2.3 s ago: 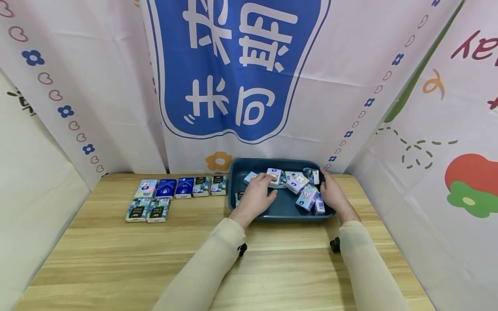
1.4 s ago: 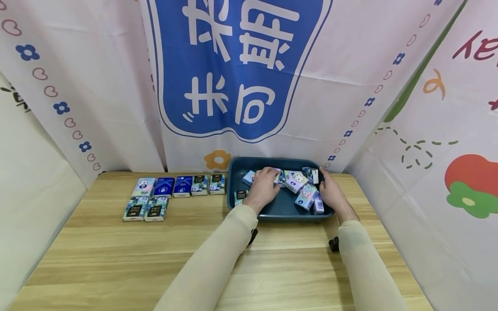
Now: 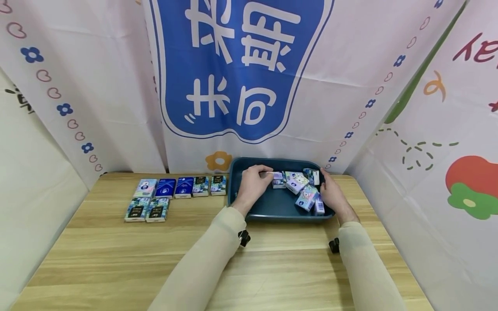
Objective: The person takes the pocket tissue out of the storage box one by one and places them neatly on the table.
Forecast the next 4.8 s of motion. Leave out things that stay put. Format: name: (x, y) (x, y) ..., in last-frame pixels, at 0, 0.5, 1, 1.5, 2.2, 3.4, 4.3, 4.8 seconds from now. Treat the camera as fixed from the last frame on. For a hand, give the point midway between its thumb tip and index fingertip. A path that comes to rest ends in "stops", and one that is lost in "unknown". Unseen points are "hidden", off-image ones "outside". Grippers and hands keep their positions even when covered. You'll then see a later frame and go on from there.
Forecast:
lilac pocket tissue pack: (274, 175) (264, 173) (247, 172) (227, 179) (207, 192) (183, 203) stops
left hand: (266, 172) (255, 170) (236, 170) (217, 177) (199, 190) (183, 202) (179, 211) (188, 202)

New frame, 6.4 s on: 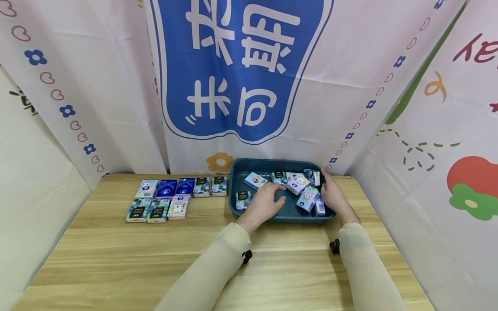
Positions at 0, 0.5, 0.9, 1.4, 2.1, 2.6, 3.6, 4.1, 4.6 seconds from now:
lilac pocket tissue pack: (297, 183) (297, 183) (298, 184) (298, 184) (288, 185) (290, 191) (284, 183) (267, 180) (246, 179)
left hand: (278, 193) (285, 186) (286, 184) (286, 183) (279, 182) (282, 188) (277, 178) (259, 177) (237, 175)

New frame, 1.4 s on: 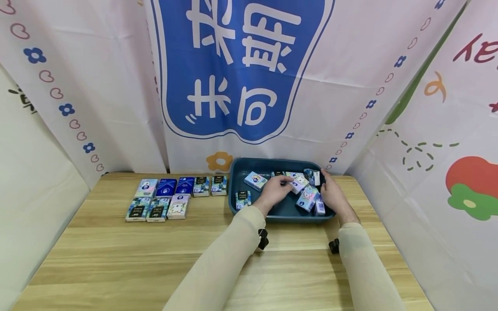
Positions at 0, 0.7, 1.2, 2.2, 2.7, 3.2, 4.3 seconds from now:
lilac pocket tissue pack: (298, 183) (288, 185) (290, 191) (284, 183) (267, 180) (246, 178) (206, 196)
left hand: (286, 182) (278, 181) (282, 187) (277, 178) (259, 176) (237, 175) (200, 194)

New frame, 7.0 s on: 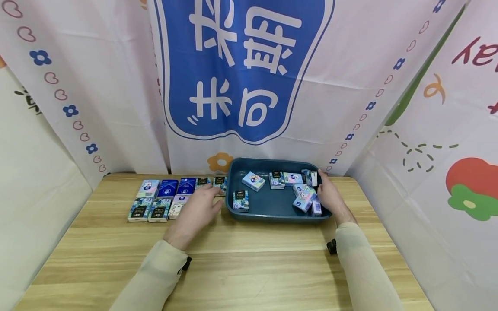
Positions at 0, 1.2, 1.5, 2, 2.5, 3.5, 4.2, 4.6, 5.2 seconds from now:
light blue pocket tissue pack: (304, 198) (304, 198) (304, 198) (306, 195) (304, 194) (276, 185) (245, 182) (231, 184) (218, 189)
left hand: (216, 198) (282, 196) (291, 197) (300, 194) (299, 193) (272, 183) (242, 180) (228, 181) (215, 188)

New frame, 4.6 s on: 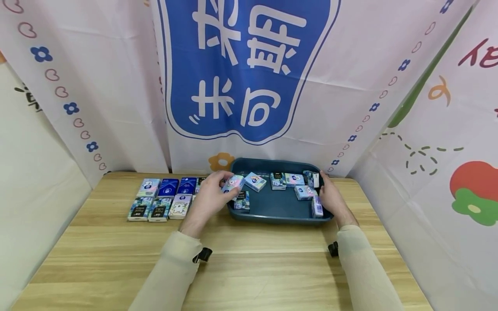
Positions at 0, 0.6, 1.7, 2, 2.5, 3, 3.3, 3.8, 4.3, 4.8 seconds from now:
light blue pocket tissue pack: (233, 185) (219, 189) (220, 198) stops
dark floral pocket tissue pack: (242, 201) (242, 201) (242, 201) (242, 201) (242, 201) hidden hidden hidden (267, 205) (265, 199)
left hand: (229, 181) (216, 189) (215, 198) (219, 194) (241, 192) (253, 199) (254, 202) (259, 202) (264, 205) (263, 199)

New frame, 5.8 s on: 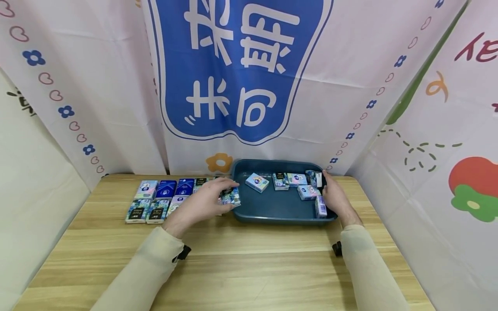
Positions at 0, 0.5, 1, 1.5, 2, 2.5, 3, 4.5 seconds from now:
dark floral pocket tissue pack: (230, 197) (217, 210) (210, 228) (211, 234) (211, 229) (207, 227) stops
left hand: (229, 195) (217, 208) (211, 228) (211, 235) (208, 232) (220, 216) (241, 200) (257, 185)

